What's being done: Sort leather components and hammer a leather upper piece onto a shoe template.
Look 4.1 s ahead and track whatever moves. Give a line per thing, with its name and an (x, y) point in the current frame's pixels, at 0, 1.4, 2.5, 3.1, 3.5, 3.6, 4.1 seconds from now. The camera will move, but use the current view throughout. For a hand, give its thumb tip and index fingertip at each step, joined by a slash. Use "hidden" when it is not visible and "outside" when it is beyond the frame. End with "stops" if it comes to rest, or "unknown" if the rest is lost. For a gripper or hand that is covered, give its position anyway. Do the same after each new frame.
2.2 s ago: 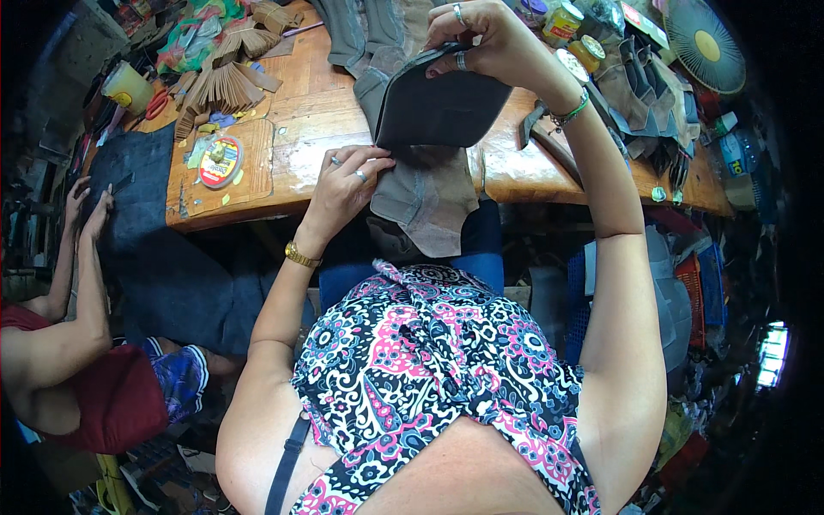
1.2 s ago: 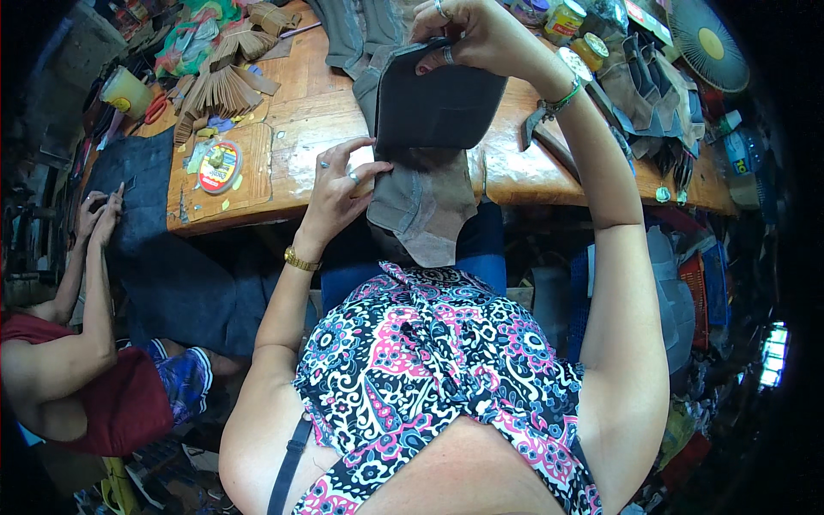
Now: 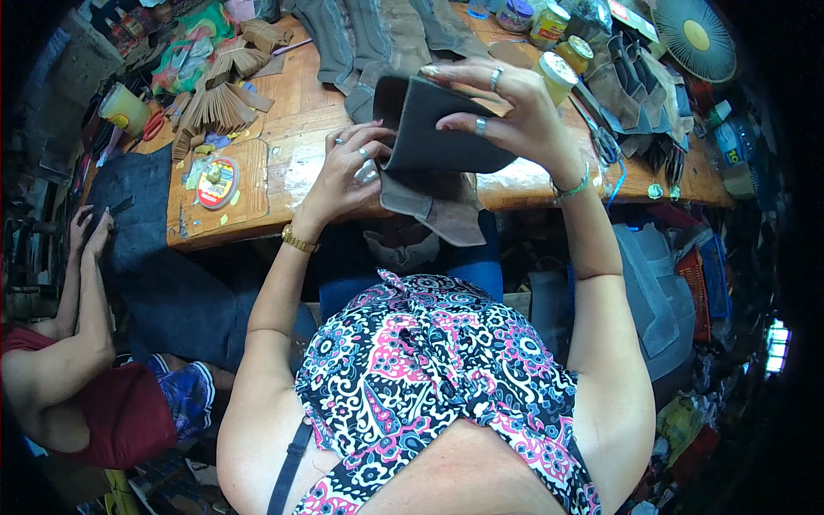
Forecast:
brown leather shoe upper with black padded collar: (425, 196) (373, 178) (371, 189) (375, 171) (379, 171) (381, 172) (372, 175)
dark grey rectangular foam sheet: (444, 131) (457, 139) (272, 216) (289, 186) stops
left hand: (376, 178)/(386, 152) (394, 135)/(376, 126) (213, 136)/(252, 128) (264, 141)/(271, 147) stops
right hand: (445, 123)/(431, 70) (472, 133)/(479, 109) (457, 156)/(450, 108) (384, 139)/(386, 113) (366, 139)/(373, 119) stops

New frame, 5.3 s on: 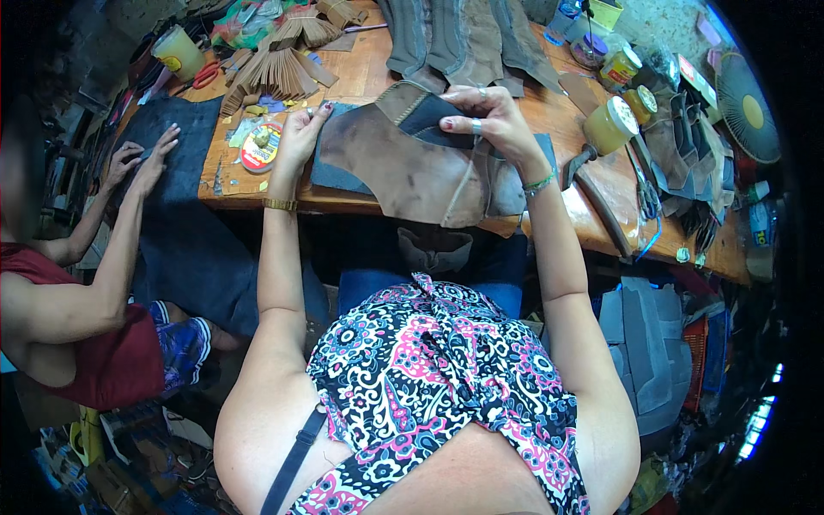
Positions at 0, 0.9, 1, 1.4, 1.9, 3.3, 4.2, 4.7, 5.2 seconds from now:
brown leather shoe upper with black padded collar: (431, 167) (439, 172) (440, 174) (443, 175) (539, 198) (451, 180) (444, 180) stops
dark grey rectangular foam sheet: (341, 174) (348, 178) (344, 178) (356, 178) (409, 170) (540, 211) stops
left hand: (330, 104)/(334, 120) (352, 135)/(345, 124) (351, 134)/(345, 125) (332, 128)/(332, 121) (350, 142)/(338, 122) (343, 141)/(343, 138) (343, 143)/(340, 146) (345, 136)/(339, 142) (352, 134)/(341, 138)
right hand: (441, 126)/(432, 105) (447, 144)/(456, 128) (460, 147)/(473, 134) (491, 174)/(484, 145) (615, 228)/(616, 180) (548, 171)/(551, 162) (543, 168)/(546, 161) stops

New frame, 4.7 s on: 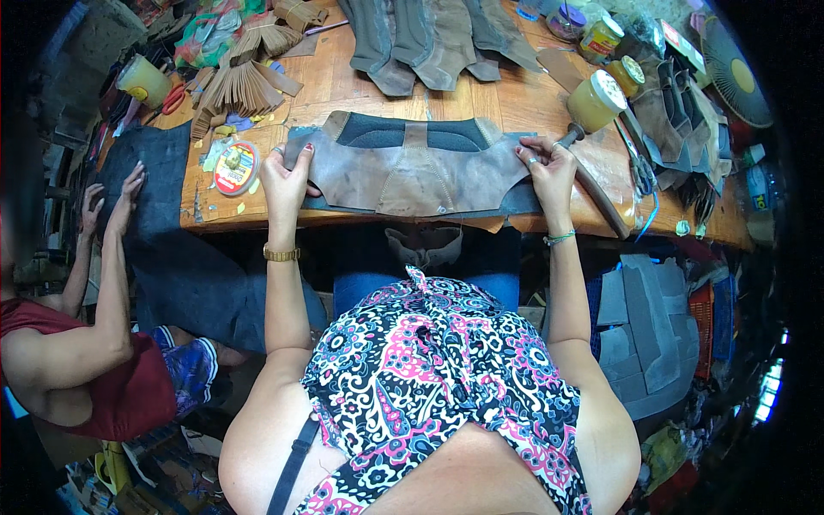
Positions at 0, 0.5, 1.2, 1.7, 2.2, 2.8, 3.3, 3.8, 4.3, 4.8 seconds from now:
brown leather shoe upper with black padded collar: (415, 173) (416, 170) (419, 170) (414, 171) (411, 171) (415, 167) (429, 168) (433, 169) (440, 162) (433, 169)
dark grey rectangular foam sheet: (515, 197) (515, 197) (515, 197) (515, 197) (515, 197) (515, 197) (515, 197) (515, 197) (515, 197) (532, 158)
hammer with wooden handle: (594, 187) (594, 187) (594, 187) (594, 187) (594, 187) (571, 169) (578, 161) (594, 189) (573, 155) (544, 179)
left hand: (310, 144)/(307, 151) (317, 141)/(308, 146) (330, 142)/(305, 138) (379, 177)/(367, 135) (377, 184)/(332, 134) (423, 138)/(417, 113) (446, 147)/(426, 131) (452, 148)/(428, 132) (457, 141)/(442, 123) (441, 141)/(440, 131)
right hand: (521, 148)/(522, 142) (520, 147)/(521, 141) (523, 151)/(542, 120) (457, 187)/(484, 140) (474, 187)/(499, 143) (577, 189)/(581, 164) (564, 169)/(570, 150) (577, 205)/(585, 184) (555, 169)/(566, 156) (517, 198)/(527, 169)

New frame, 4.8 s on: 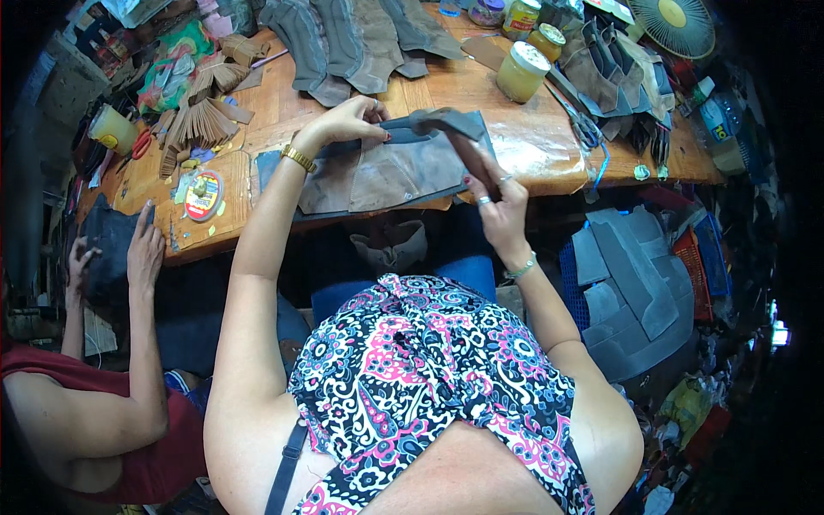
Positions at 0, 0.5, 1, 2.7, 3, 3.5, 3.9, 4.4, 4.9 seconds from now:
brown leather shoe upper with black padded collar: (382, 167) (379, 171) (407, 167) (407, 142) (407, 142) (413, 141) (393, 134) (446, 263) hidden
dark grey rectangular foam sheet: (474, 135) (474, 131) (497, 123) (462, 119) (462, 119) (478, 114) (523, 44) (588, 3) outside
hammer with wooden handle: (465, 148) (454, 149) (467, 137) (334, 170) (325, 196) (360, 197) (527, 139) (540, 151) (540, 151)
left hand: (384, 138)/(384, 128) (392, 137)/(392, 123) (400, 122)/(401, 112) (377, 123)/(392, 106) (376, 123)/(390, 107) (386, 124)/(389, 113) (374, 118)/(375, 90) (463, 247)/(511, 159) (432, 100)/(411, 28)
right hand: (465, 179)/(470, 147) (468, 179)/(473, 149) (476, 164)/(482, 141) (350, 191)/(342, 158) (346, 216)/(336, 183) (390, 219)/(382, 186) (537, 161)/(547, 145) (510, 210)/(495, 167) (704, 82)/(698, 85)

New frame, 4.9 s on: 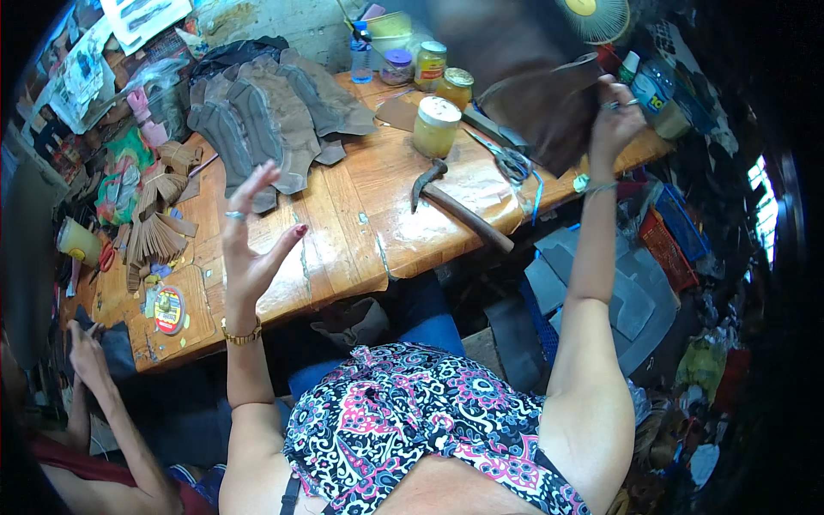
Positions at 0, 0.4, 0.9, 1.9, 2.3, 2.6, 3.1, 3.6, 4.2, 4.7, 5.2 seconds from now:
brown leather shoe upper with black padded collar: (541, 90) (558, 68) (544, 75) (461, 177) stops
brown leather shoe upper with black padded collar: (276, 129) (276, 129) (276, 129) (267, 131) (315, 214) (314, 230) (150, 275) (154, 299) (187, 289) (298, 281) (355, 300)
dark grey rectangular foam sheet: (588, 293) (588, 293) (588, 293) (583, 273) (584, 269) (584, 294) (348, 281) (300, 273) (397, 242) stops
left hand: (310, 231)/(275, 171) (300, 252)/(287, 220) (261, 133)/(240, 125) (248, 138)/(239, 132) (277, 214)/(280, 190) (284, 228)/(293, 200) (115, 310)/(106, 257) (119, 353)/(106, 301) (140, 328)/(136, 279) (178, 309)/(170, 254) (199, 369)/(215, 336)
right hand: (603, 81)/(599, 87) (604, 70)/(610, 84) (582, 84)/(596, 76) (606, 287)/(622, 265) (619, 279)/(626, 274) (613, 263)/(620, 250) (319, 262)/(322, 225) (323, 223)/(319, 214) (320, 216)/(301, 190) (336, 339)/(324, 328) (435, 236)/(455, 215)

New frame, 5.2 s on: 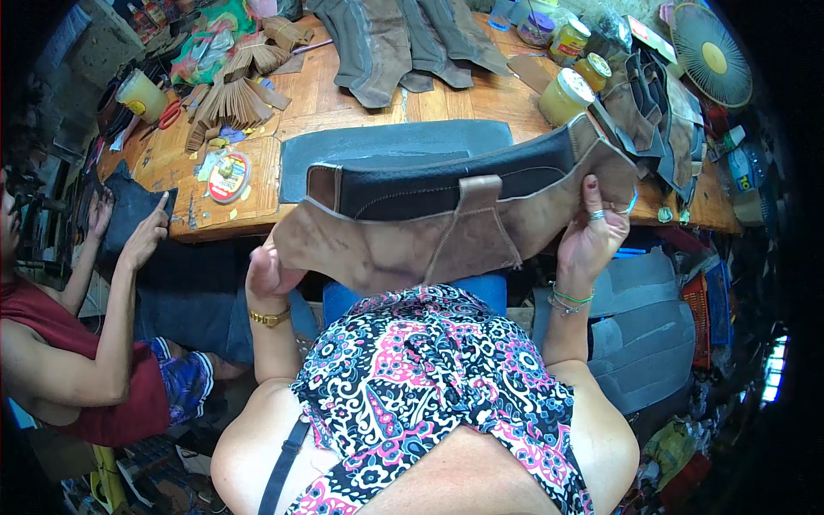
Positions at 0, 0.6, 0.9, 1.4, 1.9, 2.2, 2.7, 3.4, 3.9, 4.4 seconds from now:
brown leather shoe upper with black padded collar: (463, 219) (404, 163) (409, 164) (413, 159) (412, 161) (405, 163) (397, 169) (397, 163) stops
left hand: (265, 234)/(298, 202) (293, 146)/(291, 139) (305, 141)/(303, 137) (303, 145)/(298, 138) (303, 148)/(296, 141) (298, 153)/(292, 145) (291, 156)/(283, 157) (298, 152)/(290, 155) (349, 171)/(330, 136) (355, 173)/(313, 135)
right hand: (591, 180)/(608, 170) (517, 139)/(529, 148) (514, 145)/(524, 152) (515, 137)/(526, 143) (512, 138)/(525, 143) (504, 138)/(518, 142) (496, 142)/(513, 143) (494, 141)/(514, 139) (493, 142)/(493, 136) (494, 168)/(498, 138)

